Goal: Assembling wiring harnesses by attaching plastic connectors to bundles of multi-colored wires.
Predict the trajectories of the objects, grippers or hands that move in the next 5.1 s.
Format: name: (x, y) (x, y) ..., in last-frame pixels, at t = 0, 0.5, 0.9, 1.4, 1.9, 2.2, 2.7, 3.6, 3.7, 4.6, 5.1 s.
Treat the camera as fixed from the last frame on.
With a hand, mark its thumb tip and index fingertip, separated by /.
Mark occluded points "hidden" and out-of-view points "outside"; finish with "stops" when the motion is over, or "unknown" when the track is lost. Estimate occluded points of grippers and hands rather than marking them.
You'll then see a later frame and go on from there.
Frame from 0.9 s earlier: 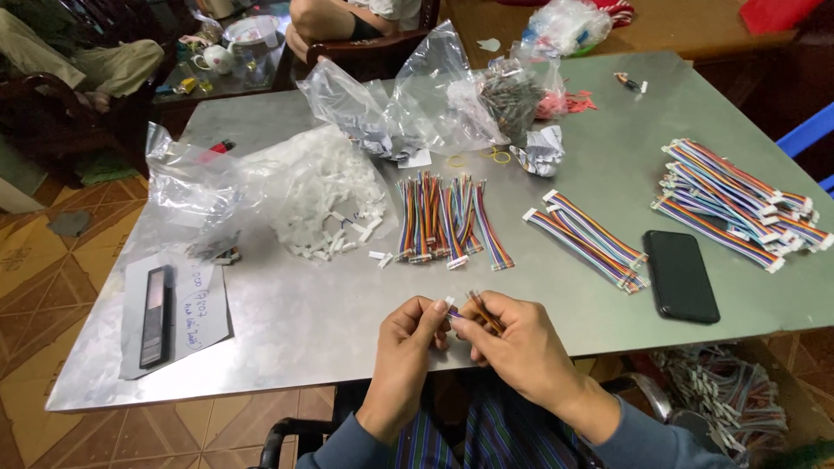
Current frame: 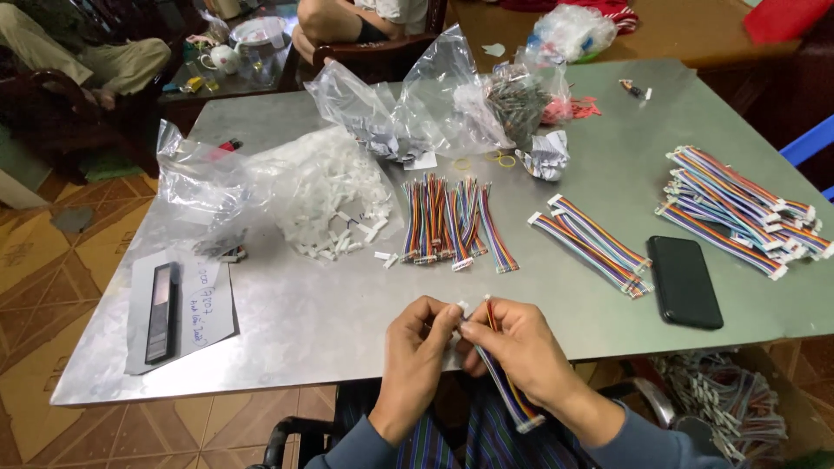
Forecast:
multi-colored wire harness with white connectors: (499, 371) (483, 337) (476, 328) (480, 334) (501, 349) (503, 350) (497, 397) (522, 380) (525, 380) (514, 402) (522, 396)
left hand: (458, 305)/(457, 325) (506, 365)/(500, 377) (492, 360)/(469, 376) (497, 365)/(479, 379) (516, 405)/(496, 413) (497, 370)/(474, 355) (483, 338)/(470, 345) (462, 342)/(465, 336) (464, 342)/(464, 334) (456, 322)/(450, 305) (462, 323)/(464, 317)
right hand: (462, 320)/(472, 335) (491, 318)/(486, 322) (476, 344)/(483, 355) (482, 328)/(485, 336) (508, 291)/(503, 295) (495, 304)/(506, 317) (472, 350)/(480, 365) (489, 316)/(492, 329) (488, 316)/(491, 328) (478, 335)/(476, 344) (482, 330)/(480, 342)

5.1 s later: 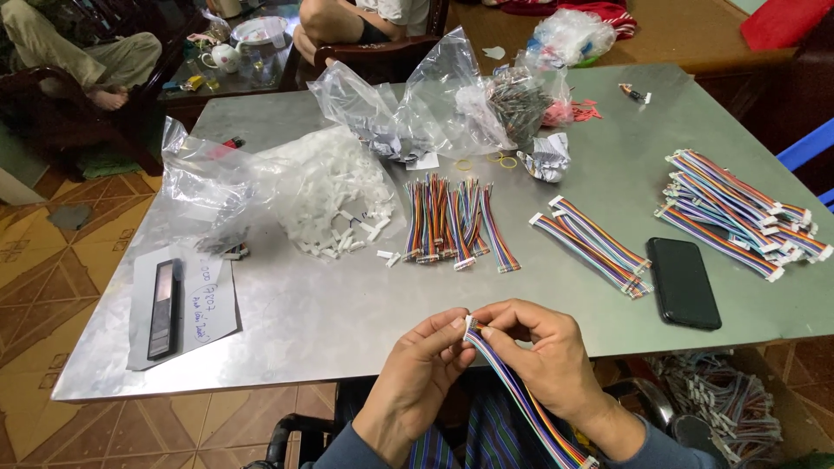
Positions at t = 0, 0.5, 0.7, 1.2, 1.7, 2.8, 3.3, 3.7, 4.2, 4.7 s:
multi-colored wire harness with white connectors: (524, 395) (530, 394) (530, 394) (513, 365) (497, 347) (488, 338) (492, 351) (490, 350) (504, 359) (511, 343)
left hand: (465, 322)/(466, 317) (477, 334)/(478, 319) (480, 334)/(477, 319) (469, 325)/(468, 312) (457, 313)/(456, 301) (462, 309)/(465, 317) (451, 300)/(458, 317) (451, 297)/(443, 323) (440, 313)/(467, 312) (453, 302)/(456, 314)
right hand: (485, 330)/(483, 342) (492, 331)/(494, 345) (491, 331)/(494, 346) (481, 320)/(478, 332) (469, 314)/(468, 324) (468, 316)/(461, 326) (464, 315)/(463, 333) (459, 321)/(469, 343) (469, 315)/(475, 338) (483, 309)/(489, 327)

